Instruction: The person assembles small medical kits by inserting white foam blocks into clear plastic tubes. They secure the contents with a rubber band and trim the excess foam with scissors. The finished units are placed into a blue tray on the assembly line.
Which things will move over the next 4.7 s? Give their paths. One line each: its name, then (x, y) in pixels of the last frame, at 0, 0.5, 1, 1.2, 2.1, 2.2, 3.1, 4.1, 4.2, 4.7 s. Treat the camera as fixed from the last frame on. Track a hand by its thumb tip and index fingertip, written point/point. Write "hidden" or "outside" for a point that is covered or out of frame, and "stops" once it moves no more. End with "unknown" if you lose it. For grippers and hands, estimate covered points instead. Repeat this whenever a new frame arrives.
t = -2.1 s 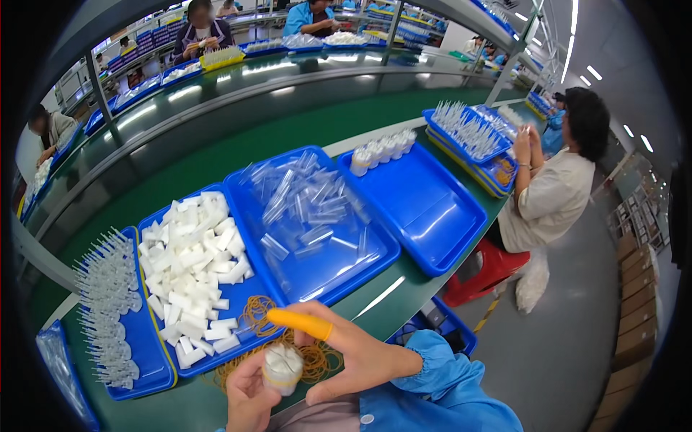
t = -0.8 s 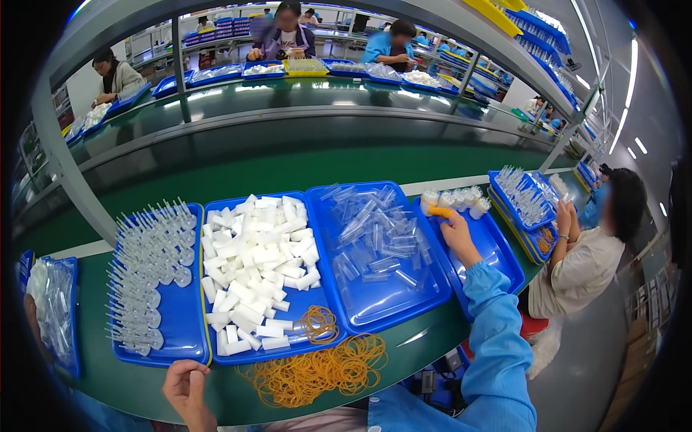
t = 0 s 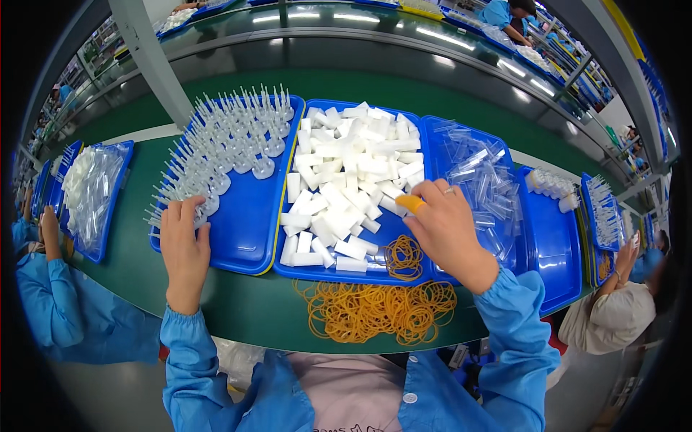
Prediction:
pronged plastic base: (186, 220) (232, 262) (330, 315) (366, 324) (350, 315) (346, 313) (332, 310) (355, 326) stops
white foam block: hidden (426, 233) (425, 270) (415, 270) (360, 305) (355, 300) (341, 306) (369, 326) (370, 327) (373, 334)
white foam block: hidden (397, 209) (397, 209) (397, 209) (396, 209) (390, 215) (414, 232) (395, 282) (396, 282) (367, 329)
left hand: (202, 225)/(201, 198) (227, 281)/(229, 256) (316, 332)/(308, 316) (350, 340)/(354, 323) (342, 333)/(338, 315) (337, 329)/(333, 312) (321, 321)/(320, 313) (342, 340)/(350, 335) (342, 342)/(352, 336) (344, 336)/(351, 323)
right hand: (411, 223)/(409, 210) (428, 234)/(421, 213) (441, 257)/(427, 248) (430, 257)/(420, 246) (406, 218)/(411, 204) (403, 221)/(407, 211) (425, 234)/(412, 227) (411, 268)/(398, 261) (412, 267)/(398, 260) (381, 320)/(371, 310)

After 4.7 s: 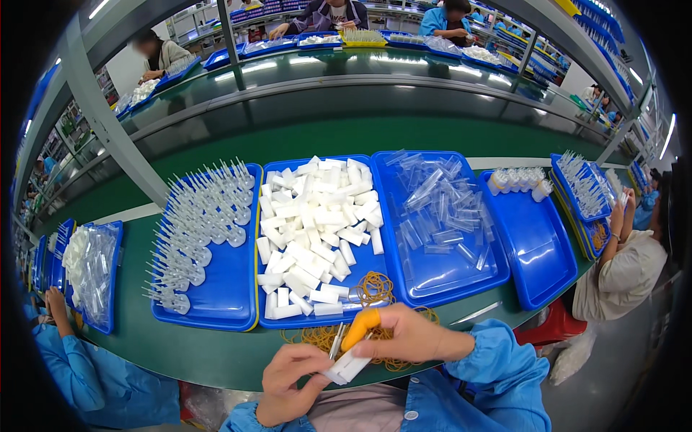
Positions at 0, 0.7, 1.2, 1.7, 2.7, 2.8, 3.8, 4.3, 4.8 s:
pronged plastic base: (338, 365) (314, 348) (321, 353) (347, 352) (346, 350) (346, 349) (336, 340) (346, 343) (346, 342)
white foam block: (354, 367) (326, 344) (331, 347) (358, 347) (359, 343) (359, 343) (345, 332) (357, 337) (357, 336)
white foam block: (345, 364) (318, 341) (322, 344) (346, 341) hidden hidden hidden hidden hidden
white foam block: hidden hidden (361, 276) (359, 314) (349, 327) (348, 328) (331, 327) (339, 331) (336, 331)
white foam block: hidden hidden (341, 250) (341, 250) (341, 250) (341, 250) (359, 253) (358, 287) (359, 289)
left hand: (329, 372)/(330, 361) (306, 359)/(304, 346) (314, 365)/(317, 356) (338, 365)/(345, 360) (339, 367)/(344, 358) (339, 367)/(342, 356) (326, 352)/(327, 340) (337, 361)/(342, 351) (333, 366)/(348, 353)
right hand: (355, 354)/(347, 346) (356, 276)/(362, 265) (368, 273)/(361, 270) (362, 296)/(350, 296) (365, 323)/(362, 312) (364, 324)/(361, 313) (364, 265)/(354, 248) (359, 273)/(348, 272) (360, 272)/(355, 265)

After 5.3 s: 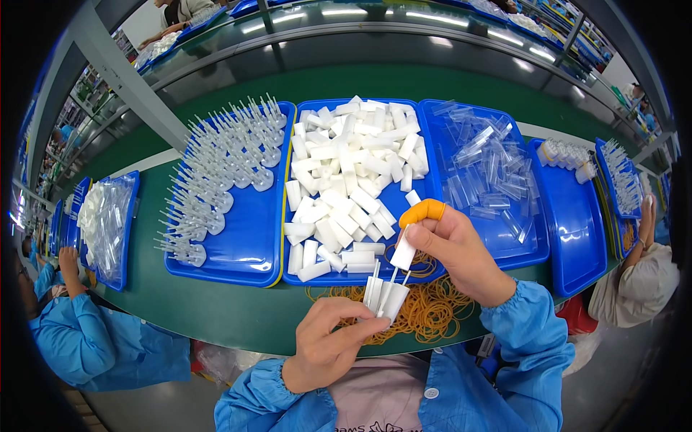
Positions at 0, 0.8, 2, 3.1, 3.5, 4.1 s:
pronged plastic base: (382, 307) (381, 316) (387, 318) (390, 318) (391, 316) (395, 321)
white foam block: (404, 251) (391, 312) hidden hidden hidden hidden
white foam block: (413, 199) (413, 199) (399, 283) hidden hidden hidden
clear plastic tube: hidden hidden hidden hidden (449, 248) (438, 275)
left hand: (364, 331)/(383, 321) (367, 324)/(368, 313) (369, 343)/(395, 336) (387, 343)/(377, 278) (388, 343)/(377, 277) (383, 346)/(383, 290)
right hand: (408, 230)/(401, 224) (391, 297)/(388, 287) (405, 260)/(401, 260) (454, 200)/(457, 179) (456, 250)/(458, 210) (444, 280)/(442, 243)

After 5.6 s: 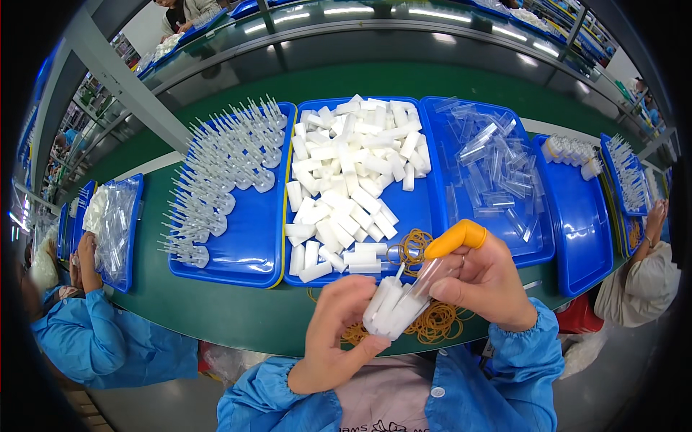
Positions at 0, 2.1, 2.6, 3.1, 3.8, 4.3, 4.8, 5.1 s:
pronged plastic base: (391, 312) (383, 291) (401, 305) (404, 310) (403, 296) (406, 316) (380, 290) (379, 286)
clear plastic tube: hidden (490, 221) (477, 255) (453, 284) (448, 289) (421, 320) hidden hidden
left hand: (381, 332)/(380, 292) (363, 314)/(357, 278) (387, 332)/(378, 301) (392, 339)/(392, 298) (388, 324)/(381, 285) (390, 340)/(384, 301) (364, 316)/(354, 278) (362, 312)/(354, 276)
right hand: (434, 288)/(430, 250) (497, 221)/(501, 211) (500, 247)/(492, 222) (471, 284)/(477, 257) (463, 283)/(467, 270) (440, 316)/(446, 304) (462, 217)/(460, 192) (462, 222)/(461, 200)

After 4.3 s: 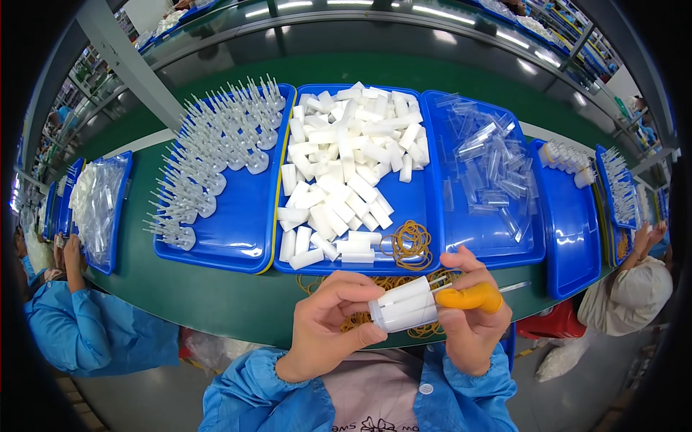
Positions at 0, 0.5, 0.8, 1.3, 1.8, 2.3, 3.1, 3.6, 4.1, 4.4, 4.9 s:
pronged plastic base: (400, 308) (374, 280) (374, 276) (390, 290) (394, 295) (399, 300) (394, 295) (390, 295) (374, 279) (372, 280) (389, 292)
clear plastic tube: hidden hidden hidden (469, 250) (448, 271) (440, 282) (419, 302) (403, 305) hidden hidden hidden
left hand: (383, 332)/(379, 291) (357, 306)/(348, 267) (355, 302)/(348, 264) (374, 320)/(365, 288) (381, 327)/(375, 287) (383, 330)/(393, 294) (378, 323)/(369, 283) (376, 323)/(362, 286) (357, 306)/(342, 270) (354, 308)/(341, 271) (375, 324)/(362, 292)
right hand: (435, 309)/(442, 297) (457, 211)/(457, 186) (456, 217)/(456, 195) (477, 246)/(472, 231) (442, 273)/(457, 243) (438, 289)/(445, 265) (433, 303)/(448, 287) (416, 303)/(430, 287) (485, 224)/(485, 207) (473, 232)/(473, 219) (484, 240)/(486, 222)

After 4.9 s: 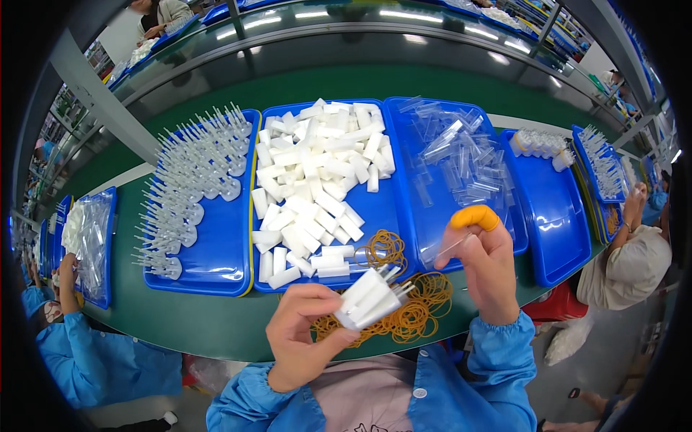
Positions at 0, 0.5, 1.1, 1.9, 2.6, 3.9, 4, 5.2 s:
pronged plastic base: (364, 302) (378, 305) (384, 304) (374, 295) (380, 315) (369, 299) (370, 301) (381, 304)
clear plastic tube: (446, 248) (436, 263) (431, 274) (423, 286) (393, 319) hidden hidden hidden
clear plastic tube: hidden hidden hidden hidden hidden (425, 265) (422, 270) (403, 295)
left hand: (355, 334)/(337, 305) (369, 338)/(352, 313) (379, 333)/(364, 289) (364, 324)/(349, 285) (368, 347)/(351, 303) (361, 334)/(339, 297) (362, 334)/(340, 297) (371, 337)/(372, 290)
right hand: (455, 242)/(455, 224) (449, 250)/(451, 228) (438, 267)/(445, 244) (441, 286)/(443, 260) (406, 328)/(417, 305) (438, 276)/(443, 224) (436, 279)/(441, 229) (430, 303)/(434, 270)

